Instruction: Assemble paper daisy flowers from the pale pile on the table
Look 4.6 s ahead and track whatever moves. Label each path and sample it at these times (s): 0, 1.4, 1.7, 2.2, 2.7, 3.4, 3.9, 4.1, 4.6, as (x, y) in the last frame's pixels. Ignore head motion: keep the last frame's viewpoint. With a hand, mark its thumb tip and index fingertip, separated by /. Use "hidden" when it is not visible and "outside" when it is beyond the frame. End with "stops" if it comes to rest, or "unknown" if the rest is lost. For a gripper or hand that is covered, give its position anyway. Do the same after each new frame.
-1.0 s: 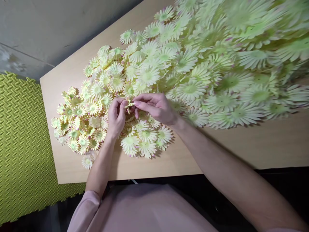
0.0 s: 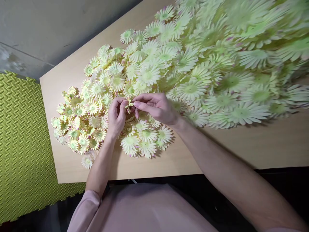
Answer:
small stack of pale paper daisies: (129, 104) (121, 108) (133, 97) (129, 103) (128, 104) (129, 101) (124, 109) (126, 104) (132, 100)
pale paper daisy: hidden (149, 84) (145, 78) (145, 78) (145, 78) hidden hidden hidden hidden
left hand: (126, 102)/(126, 107) (113, 101)/(115, 108) (130, 105)/(127, 102) (128, 103)/(126, 105) (124, 102)/(124, 105) (126, 106)/(126, 106) (125, 106)/(113, 99) (129, 106)/(116, 98) (129, 104)/(130, 99)
right hand: (133, 106)/(131, 108) (156, 85)/(154, 92) (137, 101)/(137, 103) (133, 105)/(133, 107) (135, 104)/(135, 105) (137, 102)/(136, 91) (147, 94)/(146, 97) (127, 118)/(134, 119) (128, 114)/(132, 113)

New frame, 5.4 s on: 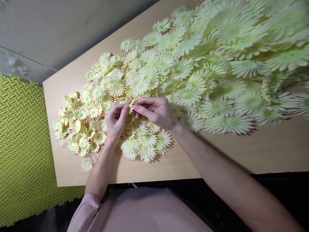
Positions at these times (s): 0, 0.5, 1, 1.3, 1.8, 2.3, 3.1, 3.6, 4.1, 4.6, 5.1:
small stack of pale paper daisies: (132, 106) (132, 108) (128, 108) (126, 111) (128, 107) (128, 105) (128, 108) (129, 107) (130, 107) (132, 111) (133, 110)
pale paper daisy: hidden hidden (131, 107) (131, 92) (132, 62) stops
left hand: (129, 108)/(130, 106) (131, 108)/(130, 109) (120, 104)/(122, 108) (120, 104)/(121, 108) (125, 105)/(125, 109) (120, 104)/(121, 110) (124, 105)/(124, 109) (126, 105)/(125, 111) (127, 106)/(126, 110) (129, 107)/(129, 111) (131, 109)/(129, 111)
right hand: (134, 109)/(132, 110) (132, 114)/(132, 112) (140, 109)/(141, 112) (171, 81)/(160, 93) (131, 111)/(132, 113) (138, 108)/(139, 110) (131, 111)/(131, 112) (132, 111)/(131, 111) (133, 110)/(132, 111) (134, 111)/(136, 113) (135, 111)/(135, 113)

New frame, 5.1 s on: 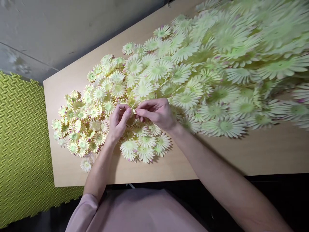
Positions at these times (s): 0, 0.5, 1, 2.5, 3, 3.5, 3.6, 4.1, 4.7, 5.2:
left hand: (131, 110)/(129, 112) (129, 109)/(127, 112) (114, 104)/(116, 108) (136, 114)/(135, 103) (130, 107)/(129, 101) (129, 109)/(119, 93) (126, 109)/(120, 97) (110, 109)/(100, 97) (111, 106)/(100, 97) (111, 105)/(101, 94)
right hand: (135, 113)/(136, 114) (134, 113)/(133, 113) (169, 92)/(168, 97) (184, 75)/(183, 63) (155, 85)/(140, 63) (124, 106)/(117, 87) (127, 104)/(121, 90) (169, 113)/(164, 95) (175, 85)/(169, 80) (177, 66)/(166, 62)

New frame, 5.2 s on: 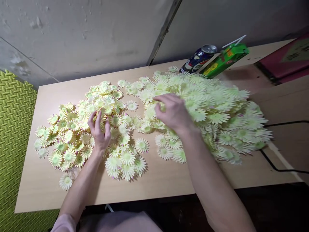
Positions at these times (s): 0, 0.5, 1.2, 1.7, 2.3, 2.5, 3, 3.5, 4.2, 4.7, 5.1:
thick stack of yellowish paper daisies: hidden hidden (114, 123) (110, 121) (109, 120) (110, 119) (107, 121) (114, 121) (118, 122) (123, 122) (124, 121)
left hand: (106, 122)/(101, 111) (114, 124)/(114, 116) (116, 125)/(112, 125) (114, 123)/(112, 118) (114, 122)/(112, 120) (112, 122)/(110, 116) (110, 121)/(108, 118) (114, 124)/(111, 119) (116, 124)/(114, 120) (119, 133)/(121, 124) (116, 129)/(116, 118)
right hand: (156, 105)/(149, 100) (149, 109)/(145, 101) (163, 105)/(165, 98) (179, 90)/(188, 85) (150, 123)/(151, 110) (163, 106)/(167, 95) (138, 136)/(137, 121) (119, 121)/(119, 114) (154, 103)/(164, 96) (123, 131)/(123, 125) (126, 127)/(130, 123)

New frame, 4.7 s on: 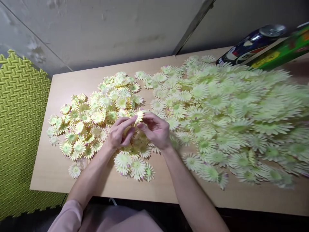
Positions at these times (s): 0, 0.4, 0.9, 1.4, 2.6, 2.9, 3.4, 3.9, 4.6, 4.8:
thick stack of yellowish paper daisies: (139, 117) (139, 116) (140, 125) (140, 124) (141, 125) (140, 125) (139, 125) (139, 125) (132, 121) (134, 123)
left hand: (132, 129)/(136, 119) (129, 124)/(131, 112) (139, 134)/(142, 119) (137, 131)/(141, 117) (138, 131)/(145, 119) (139, 131)/(144, 118) (142, 134)/(142, 122) (140, 133)/(141, 121) (133, 128)/(131, 116) (135, 130)/(131, 116)
right hand: (137, 126)/(137, 121) (141, 122)/(146, 119) (145, 124)/(137, 124) (142, 124)/(142, 122) (142, 127)/(144, 121) (143, 127)/(144, 121) (143, 124)/(147, 121) (144, 122)/(152, 123) (176, 107)/(182, 110) (173, 108)/(177, 108)

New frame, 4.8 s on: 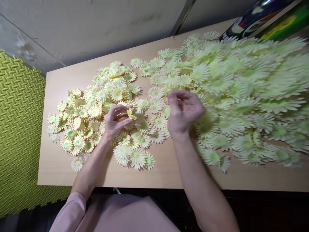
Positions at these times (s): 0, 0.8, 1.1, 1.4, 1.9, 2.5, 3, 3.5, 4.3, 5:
thick stack of yellowish paper daisies: (131, 114) (136, 117) (138, 114) (135, 114) (134, 113) (136, 113) (136, 114) (135, 113) (136, 115) (134, 111)
left hand: (132, 122)/(127, 107) (137, 126)/(131, 117) (132, 117)/(135, 113) (134, 115)/(135, 111) (132, 113)/(132, 111) (133, 115)/(134, 112) (135, 116)/(135, 111) (134, 116)/(131, 116) (138, 120)/(135, 119) (131, 111)/(129, 110)
right hand: (170, 94)/(175, 94) (137, 115)/(138, 116) (140, 114)/(138, 113) (136, 116)/(133, 113) (138, 114)/(135, 116) (138, 114)/(135, 115) (137, 114)/(134, 114) (142, 112)/(140, 107) (138, 116)/(138, 110) (145, 111)/(144, 111)

